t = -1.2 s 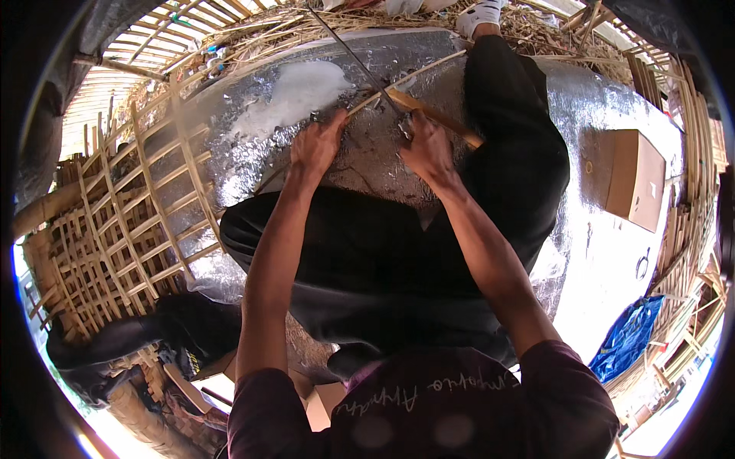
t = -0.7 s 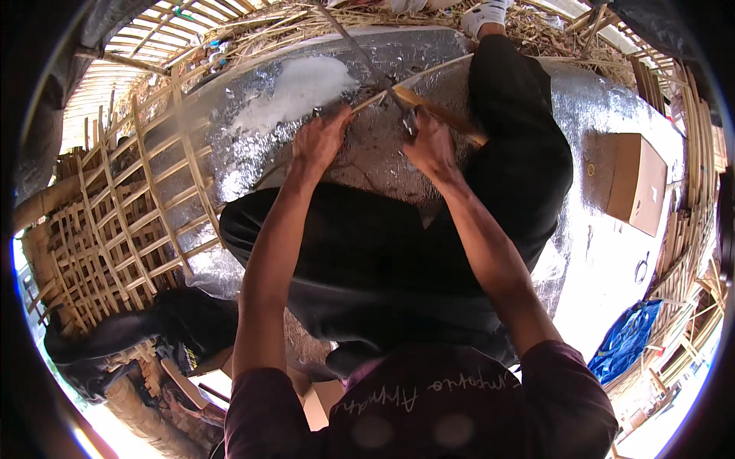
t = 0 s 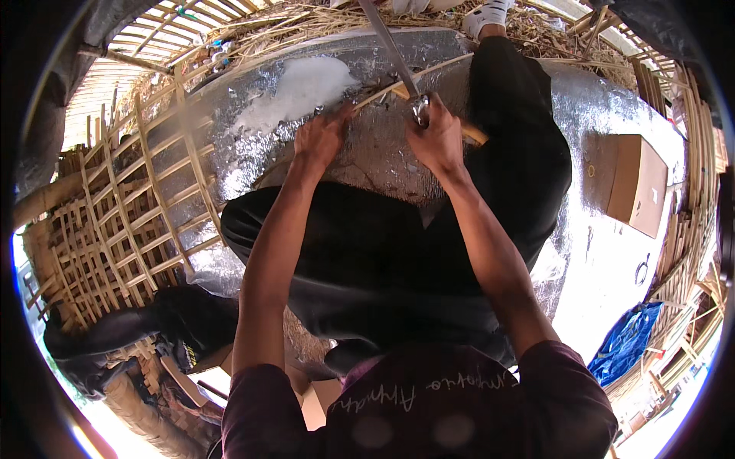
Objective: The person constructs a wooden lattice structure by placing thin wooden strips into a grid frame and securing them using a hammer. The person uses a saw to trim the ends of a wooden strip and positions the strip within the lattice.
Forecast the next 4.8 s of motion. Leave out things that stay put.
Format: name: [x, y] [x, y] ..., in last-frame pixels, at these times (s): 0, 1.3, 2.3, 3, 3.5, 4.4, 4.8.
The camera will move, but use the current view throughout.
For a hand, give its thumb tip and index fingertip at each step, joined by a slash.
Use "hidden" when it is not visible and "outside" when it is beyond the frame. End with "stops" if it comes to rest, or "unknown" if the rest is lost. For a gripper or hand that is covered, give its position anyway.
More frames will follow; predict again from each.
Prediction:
long steel machete: [394, 55] [376, 58] [411, 55] [376, 72] [394, 95] [409, 52] [386, 74]
left hand: [336, 119]/[351, 104] [355, 106]/[340, 100] [359, 109]/[342, 109] stops
right hand: [414, 120]/[423, 101] [411, 129]/[419, 111] [409, 99]/[423, 78] [417, 129]/[427, 114] [418, 131]/[426, 115] [404, 93]/[422, 74] [415, 127]/[423, 107]

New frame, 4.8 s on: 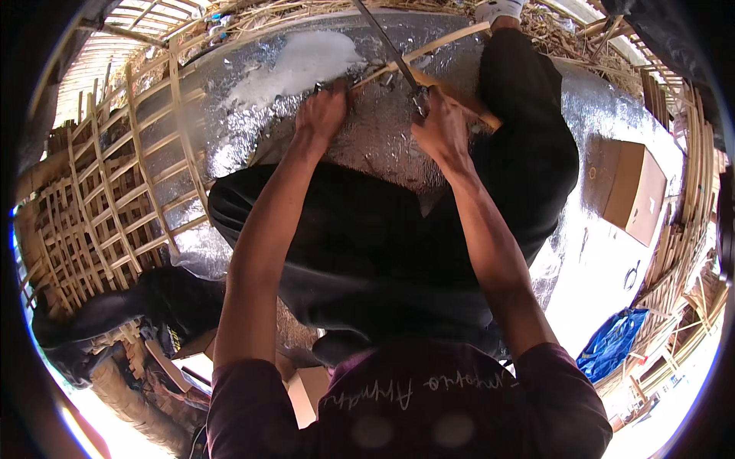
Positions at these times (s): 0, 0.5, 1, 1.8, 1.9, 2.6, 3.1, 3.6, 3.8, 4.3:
long steel machete: [393, 55] [390, 55] [420, 59] [411, 50] [415, 46] [410, 86] [419, 39] [437, 28] [449, 33] [377, 69]
thin bamboo strip: [374, 75] [372, 73] [382, 64] [380, 71] [378, 71] [380, 71] [353, 79] [294, 102] [271, 121] [182, 236]
left hand: [356, 91]/[339, 87] [356, 89]/[338, 86] [363, 81]/[345, 84] [362, 84]/[346, 83] [361, 85]/[343, 84] [359, 85]/[340, 87] [346, 86]/[331, 91] [301, 103]/[292, 94] [281, 122]/[256, 104] [146, 209]/[152, 208]
right hand: [418, 112]/[428, 92] [410, 123]/[421, 102] [422, 122]/[435, 109] [429, 110]/[440, 94] [424, 109]/[438, 88] [417, 124]/[429, 103] [428, 106]/[445, 86] [432, 122]/[442, 108] [436, 115]/[444, 100] [405, 136]/[415, 122]

